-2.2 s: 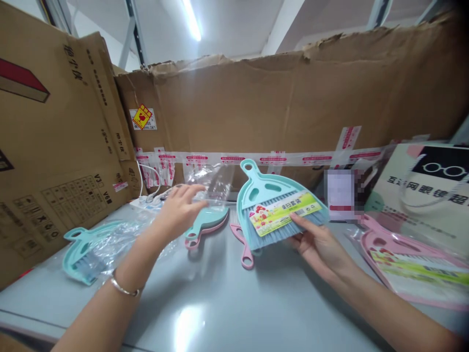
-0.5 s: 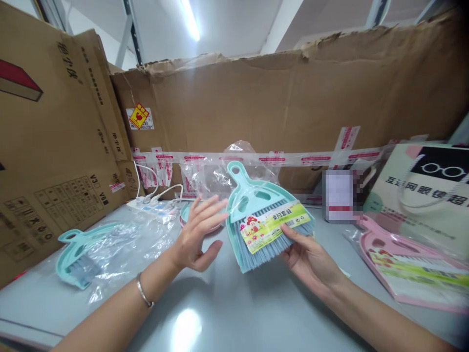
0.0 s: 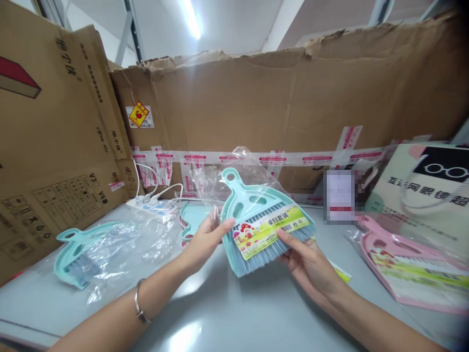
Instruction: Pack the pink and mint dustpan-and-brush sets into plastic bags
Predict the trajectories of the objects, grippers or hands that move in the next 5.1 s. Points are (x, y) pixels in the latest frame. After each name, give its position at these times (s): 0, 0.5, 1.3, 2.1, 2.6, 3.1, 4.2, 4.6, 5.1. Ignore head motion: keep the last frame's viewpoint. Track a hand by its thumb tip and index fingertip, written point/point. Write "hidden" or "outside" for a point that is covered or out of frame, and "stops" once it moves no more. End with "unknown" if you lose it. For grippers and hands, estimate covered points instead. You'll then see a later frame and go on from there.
mint dustpan-and-brush set with label: (261, 223) (255, 232) (250, 249) (253, 231) (251, 219) (252, 209) (254, 213) (252, 211) (250, 209)
clear plastic bag: (227, 176) (231, 198) (245, 219) (251, 222) (252, 219) (252, 213) (253, 217) (249, 211) (249, 208)
left hand: (234, 217)/(234, 209) (240, 232)/(239, 226) (237, 235)/(238, 234) (239, 229)/(239, 225) (232, 230)/(230, 224) (232, 224)/(226, 229) (223, 239)/(225, 212) (229, 225)/(237, 214) (224, 217)/(231, 213)
right hand: (276, 228)/(273, 215) (270, 230)/(267, 225) (267, 236)/(264, 231) (273, 232)/(270, 228) (270, 238)/(269, 225) (274, 228)/(273, 225) (275, 231)/(277, 226) (278, 226)/(272, 211) (269, 246)/(273, 208)

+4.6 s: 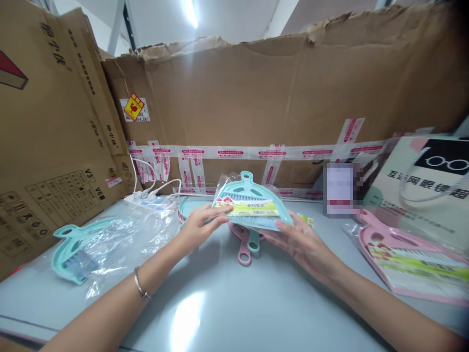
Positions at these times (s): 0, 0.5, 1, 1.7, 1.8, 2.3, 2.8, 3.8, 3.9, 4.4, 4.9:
mint dustpan-and-brush set with label: (251, 205) (249, 203) (256, 198) (255, 204) (265, 199) (341, 225) (405, 248) (434, 261) stops
clear plastic bag: (248, 205) (248, 202) (256, 198) (255, 204) (264, 199) (339, 229) (405, 255) (436, 267) stops
mint dustpan: (192, 207) (192, 207) (192, 207) (192, 207) (192, 207) (192, 207) (205, 208) (265, 273) (259, 271) (259, 259) (255, 272)
mint brush: (254, 239) (254, 239) (254, 239) (254, 239) (254, 239) (254, 239) (254, 239) (254, 239) (254, 239) (254, 239) (295, 204)
left hand: (228, 219)/(236, 209) (222, 212)/(230, 208) (228, 213)/(218, 192) (233, 220)/(232, 214) (229, 213)/(227, 206) (212, 198)/(214, 199) (209, 219)/(208, 225) (226, 236)/(229, 248) (228, 235)/(233, 243) (237, 227)/(244, 219) (236, 229)/(243, 226)
right hand: (277, 220)/(271, 205) (268, 240)/(272, 202) (281, 216)/(287, 195) (278, 216)/(277, 212) (289, 211)/(289, 207) unknown

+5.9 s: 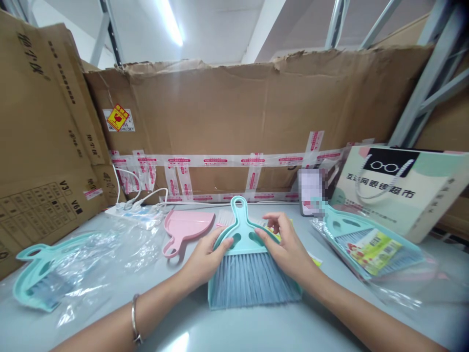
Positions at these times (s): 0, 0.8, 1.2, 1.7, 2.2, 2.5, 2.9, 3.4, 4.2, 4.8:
mint dustpan: (249, 264) (258, 283) (250, 270) (244, 260) (240, 255) (242, 252) (242, 250) (244, 231) (256, 230) (282, 204)
mint brush: (248, 257) (257, 273) (248, 262) (242, 253) (238, 246) (240, 241) (240, 239) (240, 221) (253, 218) (279, 195)
yellow-green label card: (314, 260) (314, 260) (314, 260) (293, 244) (265, 271) (248, 263) (247, 260) (251, 232) (264, 230) (297, 204)
clear plastic bag: hidden hidden hidden hidden (142, 237) (142, 237) (142, 237) (142, 237) (138, 233) (193, 221)
left hand: (234, 238)/(238, 231) (239, 245)/(242, 250) (232, 237)/(237, 236) (227, 232)/(231, 234) (225, 228)/(227, 232) (235, 241)/(230, 226) (237, 254)/(229, 222) (232, 233)/(217, 210) (153, 230)/(151, 224) (194, 233)/(202, 242)
right hand: (259, 228)/(261, 223) (250, 232)/(245, 234) (280, 218)/(279, 219) (291, 250)/(298, 242) (259, 258)/(275, 274) (254, 256)/(270, 264) (253, 255)/(268, 255) (258, 230)/(249, 221) (266, 223)/(263, 211) (294, 205)/(297, 190)

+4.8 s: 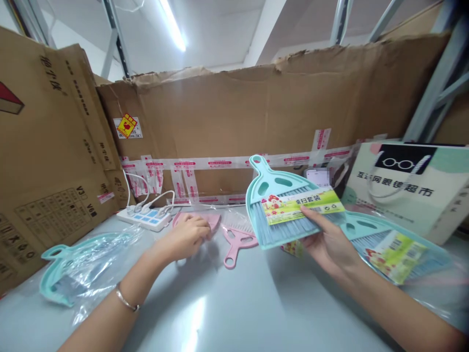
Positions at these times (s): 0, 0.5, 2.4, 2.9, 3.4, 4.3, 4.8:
mint dustpan: (287, 205) (273, 229) (264, 222) (252, 235) (249, 236) (248, 220) (247, 222)
mint brush: (284, 197) (268, 218) (262, 216) (249, 227) (245, 226) (247, 214) (247, 215)
yellow-green label card: (300, 205) (283, 222) (271, 232) (261, 243) (251, 242) (249, 222) (247, 228)
clear plastic bag: (199, 223) (202, 219) (244, 200) (236, 204) (237, 208) (246, 217) (247, 228)
left hand: (200, 234)/(208, 243) (207, 227)/(209, 233) (226, 230)/(226, 217) (245, 244)/(239, 228) (235, 239)/(230, 221) (227, 234)/(229, 219) (232, 230)/(234, 225)
right hand: (299, 206)/(303, 191) (283, 221)/(281, 208) (271, 231)/(273, 218) (262, 238)/(260, 228) (270, 227)/(267, 224) (269, 237)/(268, 225) (268, 234)/(265, 235)

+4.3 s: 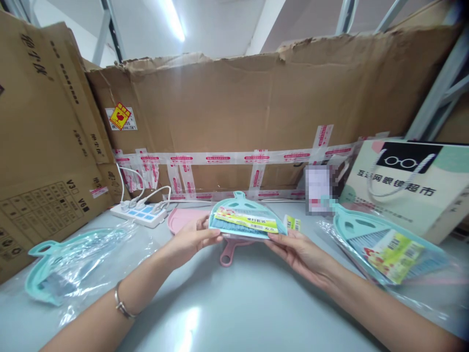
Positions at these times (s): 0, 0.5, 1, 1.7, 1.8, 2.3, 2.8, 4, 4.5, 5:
mint dustpan: (245, 217) (245, 219) (243, 215) (243, 211) (244, 210) (250, 207) (246, 205) hidden (387, 242) (387, 242)
mint brush: (245, 211) (244, 212) (242, 209) (242, 205) (243, 203) (249, 199) (245, 202) hidden (382, 234) (382, 234)
yellow-green label card: (247, 220) (245, 226) (244, 224) (240, 211) (241, 211) (250, 213) (244, 219) hidden (390, 243) (390, 243)
clear plastic bag: (244, 215) (245, 227) (244, 224) (245, 220) (244, 218) (249, 207) (246, 206) hidden (389, 250) (389, 250)
left hand: (224, 232)/(226, 216) (228, 228)/(231, 223) (230, 234)/(231, 226) (222, 223)/(225, 223) (223, 223)/(227, 224) (230, 234)/(229, 224) (223, 225)/(223, 213) (218, 220)/(224, 216) (217, 217)/(222, 214) (205, 223)/(207, 220)
right hand: (267, 235)/(266, 222) (266, 232)/(263, 233) (264, 232)/(263, 232) (290, 237)/(271, 211) (280, 241)/(271, 219) (283, 222)/(288, 232) (275, 225)/(273, 207) unknown

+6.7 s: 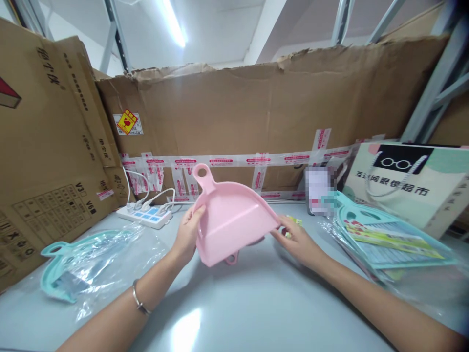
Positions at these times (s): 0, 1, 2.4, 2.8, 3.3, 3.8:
pink dustpan: (232, 221) (229, 223) (255, 254) (256, 256) (259, 263) (261, 265)
pink brush with white bristles: (232, 257) (255, 240) (253, 246) (254, 248) (257, 254) (259, 256)
left hand: (207, 207)/(209, 203) (209, 212)/(216, 212) (238, 233)/(243, 222) (237, 233)/(242, 219) (240, 237)/(246, 225) (241, 237)/(246, 227)

